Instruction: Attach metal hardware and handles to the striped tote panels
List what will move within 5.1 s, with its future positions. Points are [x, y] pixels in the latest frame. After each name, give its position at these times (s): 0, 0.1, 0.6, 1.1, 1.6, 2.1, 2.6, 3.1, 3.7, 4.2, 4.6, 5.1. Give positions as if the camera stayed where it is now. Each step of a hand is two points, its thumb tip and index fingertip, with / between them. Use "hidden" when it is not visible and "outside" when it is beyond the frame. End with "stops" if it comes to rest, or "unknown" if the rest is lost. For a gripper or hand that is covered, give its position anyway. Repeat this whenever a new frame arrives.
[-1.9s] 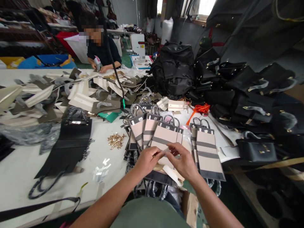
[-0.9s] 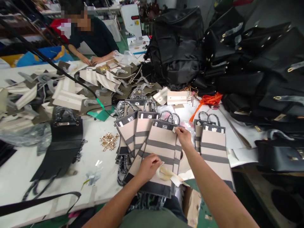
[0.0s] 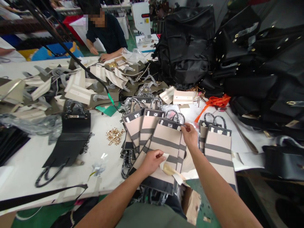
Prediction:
beige tape strip: [171, 170] [170, 171] [170, 170] [168, 170] [167, 169] [164, 166] [163, 165] [162, 164] [166, 166] [164, 164] stops
left hand: [165, 158]/[164, 159] [166, 156]/[165, 158] [163, 156]/[162, 160] [163, 160]/[161, 164] [163, 158]/[159, 163] [158, 148]/[155, 157] [159, 151]/[160, 149] [155, 147]/[157, 151] [160, 158]/[161, 159] [160, 158]/[161, 160] [159, 158]/[159, 160] [159, 148]/[158, 155]
right hand: [181, 128]/[182, 126] [172, 140]/[172, 137] [167, 155]/[165, 156] [173, 127]/[172, 129] [170, 125]/[172, 123] [162, 142]/[162, 138] [160, 148]/[160, 142] [160, 140]/[160, 142] [161, 121]/[161, 123] [161, 122]/[161, 122] [164, 121]/[165, 119] [159, 152]/[158, 152]

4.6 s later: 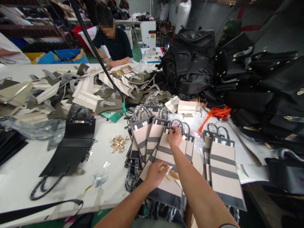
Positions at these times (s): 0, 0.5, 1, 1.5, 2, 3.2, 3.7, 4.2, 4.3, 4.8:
beige tape strip: [172, 175] [173, 174] [176, 175] [178, 175] [182, 178] [181, 194] [176, 205] [184, 198] [186, 198] [189, 196]
striped tote panel: [168, 161] [168, 161] [168, 161] [168, 161] [168, 161] [178, 160] [271, 166] [248, 187] [227, 174] [224, 167]
left hand: [168, 168]/[168, 170] [169, 158]/[167, 165] [173, 165]/[172, 164] [168, 162]/[167, 167] [176, 168]/[176, 173] [178, 188]/[172, 190] [173, 203]/[167, 200] [185, 192]/[180, 192] [187, 190]/[182, 187] [193, 185]/[185, 188]
right hand: [172, 130]/[171, 128] [169, 162]/[168, 162] [173, 161]/[172, 162] [173, 161]/[172, 162] [194, 139]/[192, 142] [199, 147]/[196, 145] outside [254, 154]/[255, 153] [237, 150]/[237, 150] [239, 148]/[238, 149]

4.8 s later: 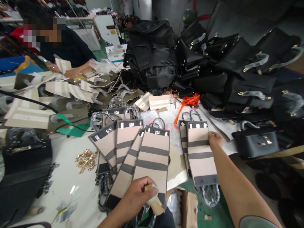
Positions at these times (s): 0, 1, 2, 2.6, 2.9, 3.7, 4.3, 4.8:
beige tape strip: [156, 203] [159, 202] [157, 193] [145, 174] [146, 183] [151, 191] [151, 186] [150, 185]
striped tote panel: [201, 153] [194, 152] [199, 138] [191, 138] stops
stack of striped tote panels: [184, 146] [184, 146] [207, 119] [197, 123] stops
left hand: [158, 189]/[154, 193] [161, 189]/[157, 194] [160, 180]/[156, 187] [145, 158]/[142, 171] [144, 168]/[145, 165] [144, 168]/[146, 172] [148, 172]/[147, 176] [148, 173]/[147, 177]
right hand: [209, 131]/[210, 133] [195, 136]/[206, 139] [203, 120]/[204, 121] [146, 175]/[145, 171] [143, 175]/[144, 173] [150, 166]/[151, 170] [159, 132]/[161, 135] [158, 132]/[160, 132]

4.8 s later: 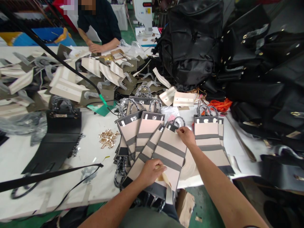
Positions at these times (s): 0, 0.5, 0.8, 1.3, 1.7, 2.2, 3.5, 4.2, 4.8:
beige tape strip: [166, 181] [163, 178] [166, 178] [148, 186] [149, 223] [155, 210] [157, 188] [156, 190] [159, 193]
left hand: [165, 168]/[163, 171] [159, 155]/[156, 164] [156, 155]/[155, 162] [159, 168]/[156, 168] [157, 176]/[152, 178] [163, 171]/[162, 171] [159, 166]/[159, 166] [156, 162]/[154, 166] [155, 163]/[152, 168]
right hand: [178, 131]/[179, 131] [170, 154]/[167, 152] [164, 174]/[165, 176] [140, 202]/[140, 188] [158, 187]/[159, 177] [164, 170]/[164, 172] [170, 127]/[169, 129] [179, 146]/[184, 144] [181, 154]/[187, 152]

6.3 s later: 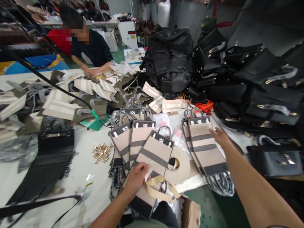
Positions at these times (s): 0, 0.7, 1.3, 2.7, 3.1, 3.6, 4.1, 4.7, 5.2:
beige tape strip: [160, 187] [162, 189] [163, 188] [162, 193] [162, 192] [158, 190] [157, 190] [156, 188] [156, 193]
left hand: [151, 165]/[148, 173] [158, 167]/[158, 161] [156, 169]/[157, 171] [155, 169]/[155, 173] [156, 174]/[155, 177] [153, 170]/[154, 175] [153, 171]/[152, 174] [147, 162]/[145, 171] [150, 171]/[151, 162]
right hand: [209, 127]/[214, 128] [158, 165]/[157, 165] [161, 167]/[162, 171] [156, 165]/[155, 162] [159, 169]/[159, 173] [161, 153]/[160, 155] [162, 139]/[162, 141] [154, 156]/[154, 151] [149, 170]/[153, 178]

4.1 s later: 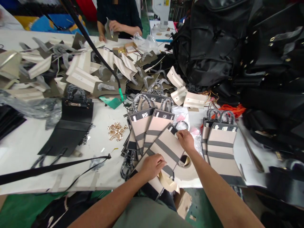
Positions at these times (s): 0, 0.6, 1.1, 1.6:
beige tape strip: [168, 182] [171, 183] [171, 188] [171, 187]
left hand: [166, 163]/[164, 165] [165, 155]/[160, 162] [168, 165]/[169, 156] [166, 162]/[161, 168]
right hand: [178, 134]/[177, 135] [172, 150]/[171, 144] [167, 164]/[169, 172] [171, 162]/[166, 159]

